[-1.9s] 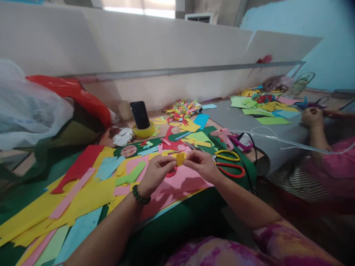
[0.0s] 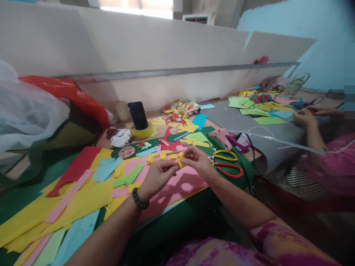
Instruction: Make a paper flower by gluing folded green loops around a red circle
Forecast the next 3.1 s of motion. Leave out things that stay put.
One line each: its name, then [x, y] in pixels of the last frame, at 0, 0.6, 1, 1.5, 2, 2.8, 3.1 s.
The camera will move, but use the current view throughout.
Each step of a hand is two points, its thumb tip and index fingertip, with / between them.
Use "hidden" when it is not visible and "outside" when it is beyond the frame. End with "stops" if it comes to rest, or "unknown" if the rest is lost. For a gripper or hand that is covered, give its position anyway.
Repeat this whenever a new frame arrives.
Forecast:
yellow paper strip: [181, 162] [180, 166] [198, 142] [183, 157] stops
left hand: [181, 166]/[180, 175] [181, 165]/[177, 168] [148, 148]/[146, 149] [140, 160]/[141, 158] [143, 164]/[140, 162] [134, 166]/[128, 169] [148, 186]/[149, 179]
right hand: [180, 160]/[185, 155] [176, 165]/[182, 159] [194, 141]/[198, 134] [184, 152]/[183, 148] [194, 156]/[193, 155] [188, 168]/[186, 166] [185, 173]/[182, 171]

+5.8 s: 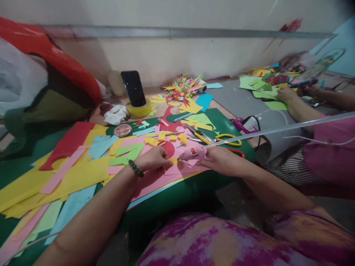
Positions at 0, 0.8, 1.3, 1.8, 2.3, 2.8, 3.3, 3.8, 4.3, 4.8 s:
yellow paper strip: [172, 162] [173, 161] [171, 151] [164, 135] [178, 138] [178, 139] [182, 143] [182, 144] stops
pink glue gun: [194, 152] [198, 150] [235, 112] [227, 119] stops
left hand: [171, 165]/[165, 169] [172, 166]/[166, 168] [178, 150]/[167, 160] [167, 132]/[167, 138] [178, 141]/[181, 144] [179, 142]/[175, 152] [180, 146]/[180, 152] [181, 147]/[182, 152] [181, 148]/[180, 155] [181, 150]/[179, 158]
right hand: [195, 163]/[210, 165] [202, 159]/[205, 156] [228, 114]/[231, 120] [228, 129]/[232, 131] [179, 151]/[174, 151] [180, 144]/[184, 146] [181, 142]/[186, 145] [181, 142]/[187, 145] [181, 141]/[186, 144] [181, 141]/[187, 138]

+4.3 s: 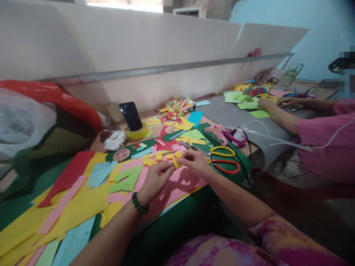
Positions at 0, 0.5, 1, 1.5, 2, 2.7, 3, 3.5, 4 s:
left hand: [177, 166]/[177, 173] [177, 169]/[177, 177] [183, 170]/[181, 173] [138, 146]/[140, 147] [139, 168]/[133, 172] [135, 177]/[132, 166] [133, 176]/[129, 171] [131, 176]/[128, 174] [132, 169]/[127, 168]
right hand: [176, 160]/[182, 162] [176, 160]/[182, 156] [177, 160]/[183, 156] [180, 155]/[183, 151] [185, 149]/[185, 148] [191, 162]/[194, 154] [191, 161]/[194, 155] [186, 167]/[189, 161] [184, 170]/[187, 163]

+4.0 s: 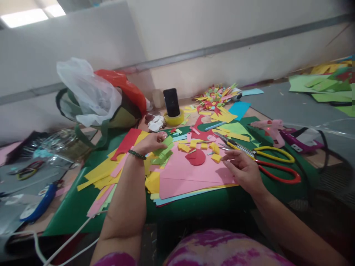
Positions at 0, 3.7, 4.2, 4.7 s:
yellow paper strip: hidden [199, 171] [197, 169] [188, 133]
pink glue gun: [271, 130] hidden [266, 143] [268, 127]
left hand: [169, 148]/[164, 147] [195, 173]/[190, 177] [197, 171]/[189, 173] [190, 138]/[183, 135]

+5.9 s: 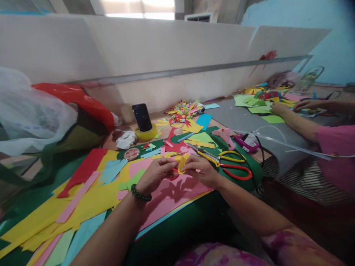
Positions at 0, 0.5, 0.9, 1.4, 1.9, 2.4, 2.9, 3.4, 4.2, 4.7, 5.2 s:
yellow paper strip: [182, 164] [180, 165] [184, 160] [184, 164] [185, 165] [189, 163] [187, 160] hidden hidden hidden hidden
left hand: [182, 163]/[179, 164] [183, 164]/[178, 169] [184, 167]/[183, 169] [185, 169]/[185, 173] [183, 170]/[184, 177] [170, 159]/[172, 157] [139, 168]/[135, 170] unknown
right hand: [184, 171]/[180, 172] [184, 171]/[178, 175] [183, 165]/[188, 166] [184, 164]/[190, 166] [184, 166]/[189, 160] [189, 162]/[191, 153] [185, 159]/[181, 156] [190, 157]/[189, 156] [170, 157]/[169, 158] [186, 157]/[186, 156] [179, 186]/[177, 188]

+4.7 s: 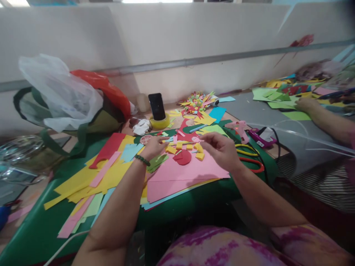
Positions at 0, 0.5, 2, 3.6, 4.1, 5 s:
pink glue gun: [239, 130] [239, 130] [239, 130] [239, 129] [258, 118] [206, 164]
green paper strip: [157, 163] [157, 163] [152, 150] [190, 166] [183, 170] [184, 171]
left hand: [170, 142]/[169, 142] [158, 136]/[158, 136] [152, 151]/[140, 153] [193, 164]/[184, 167] [181, 168]/[177, 170] [178, 171]/[177, 173]
right hand: [200, 142]/[199, 141] [189, 169]/[188, 171] [190, 171]/[189, 174] [240, 135]/[245, 132] [245, 129]/[249, 133] [203, 172]/[224, 178]

